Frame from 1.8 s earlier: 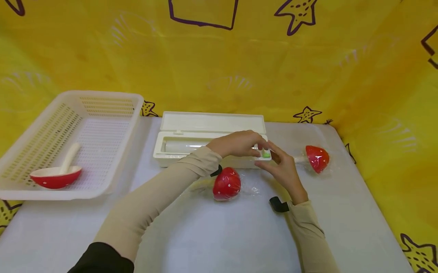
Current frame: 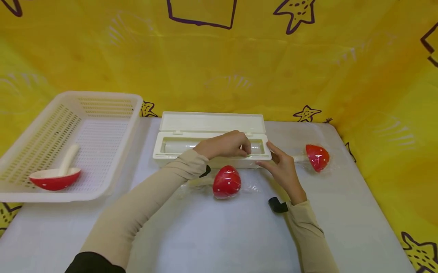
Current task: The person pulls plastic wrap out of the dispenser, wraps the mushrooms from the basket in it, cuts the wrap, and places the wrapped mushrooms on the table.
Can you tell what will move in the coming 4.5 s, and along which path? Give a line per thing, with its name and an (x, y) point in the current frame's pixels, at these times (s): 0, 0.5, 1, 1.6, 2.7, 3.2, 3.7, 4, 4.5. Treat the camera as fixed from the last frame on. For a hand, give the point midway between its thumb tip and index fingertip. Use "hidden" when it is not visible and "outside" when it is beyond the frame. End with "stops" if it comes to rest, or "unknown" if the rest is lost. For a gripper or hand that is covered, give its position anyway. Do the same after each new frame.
clear plastic wrap sheet: (243, 182) (243, 182) (243, 182) (243, 182) (217, 175) (215, 175) (214, 178) (213, 180) (214, 183)
left hand: (246, 157) (226, 156) (206, 157) (179, 156) (167, 161) (169, 164) (179, 165) (182, 176) (189, 188)
right hand: (261, 152) (260, 152) (261, 153) (261, 152) (258, 162) (253, 169) (239, 180) (231, 184) (233, 187)

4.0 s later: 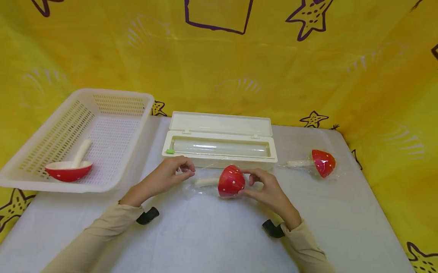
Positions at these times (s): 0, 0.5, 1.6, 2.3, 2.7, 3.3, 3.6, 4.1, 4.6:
red toy mushroom with white stem: (227, 182) (227, 179) (227, 189) (230, 192) (233, 190) (254, 191) (276, 188) (297, 184) (312, 183)
clear plastic wrap sheet: (220, 179) (221, 182) (220, 192) (225, 193) (229, 190) (250, 191) (271, 188) (293, 184) (308, 184)
left hand: (191, 174) (197, 186) (204, 200) (206, 200) (208, 195) (199, 180) (185, 164) (175, 159) (168, 156)
right hand: (238, 184) (239, 188) (238, 199) (234, 188) (240, 187) (264, 187) (285, 185) (309, 181) (327, 180)

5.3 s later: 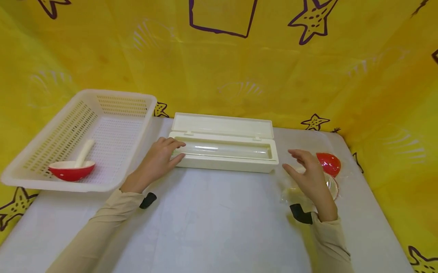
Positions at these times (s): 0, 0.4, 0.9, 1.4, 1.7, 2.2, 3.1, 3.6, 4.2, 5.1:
left hand: (180, 151) (179, 153) (179, 148) (178, 145) (178, 143) (177, 147) (182, 149) (179, 148) (178, 146) (177, 142)
right hand: (285, 159) (262, 157) (258, 157) (261, 151) (262, 149) (261, 148) (260, 152) (262, 153) (265, 150) (268, 147)

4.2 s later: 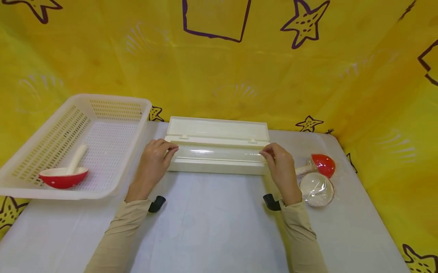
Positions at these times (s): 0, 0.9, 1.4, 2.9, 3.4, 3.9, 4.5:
clear plastic wrap sheet: (218, 152) (220, 150) (220, 147) (221, 133) (222, 128) (223, 124) (224, 117)
left hand: (173, 149) (172, 146) (172, 142) (168, 111) (167, 103) (166, 96) (165, 83)
right hand: (261, 153) (264, 149) (264, 142) (273, 114) (276, 107) (278, 99) (281, 87)

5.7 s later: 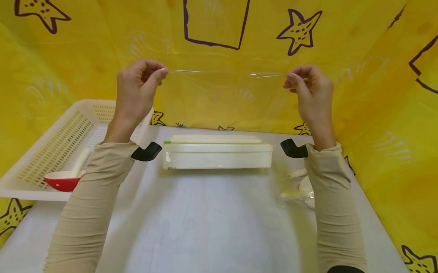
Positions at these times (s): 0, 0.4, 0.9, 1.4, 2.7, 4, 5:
clear plastic wrap sheet: (223, 110) (224, 112) (223, 115) (224, 130) (225, 191) (221, 219) (219, 223)
left hand: (162, 68) (161, 72) (157, 78) (155, 96) (144, 225) outside outside
right hand: (288, 72) (291, 76) (299, 83) (303, 103) (320, 195) (281, 255) (272, 268)

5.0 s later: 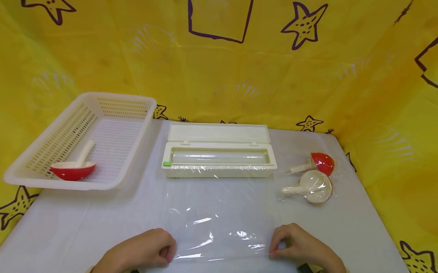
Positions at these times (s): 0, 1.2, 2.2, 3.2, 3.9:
red toy mushroom with white stem: (75, 167) (75, 167) (78, 167) (84, 166) (91, 156)
left hand: (161, 266) (116, 183) (82, 170) (70, 167) (78, 160)

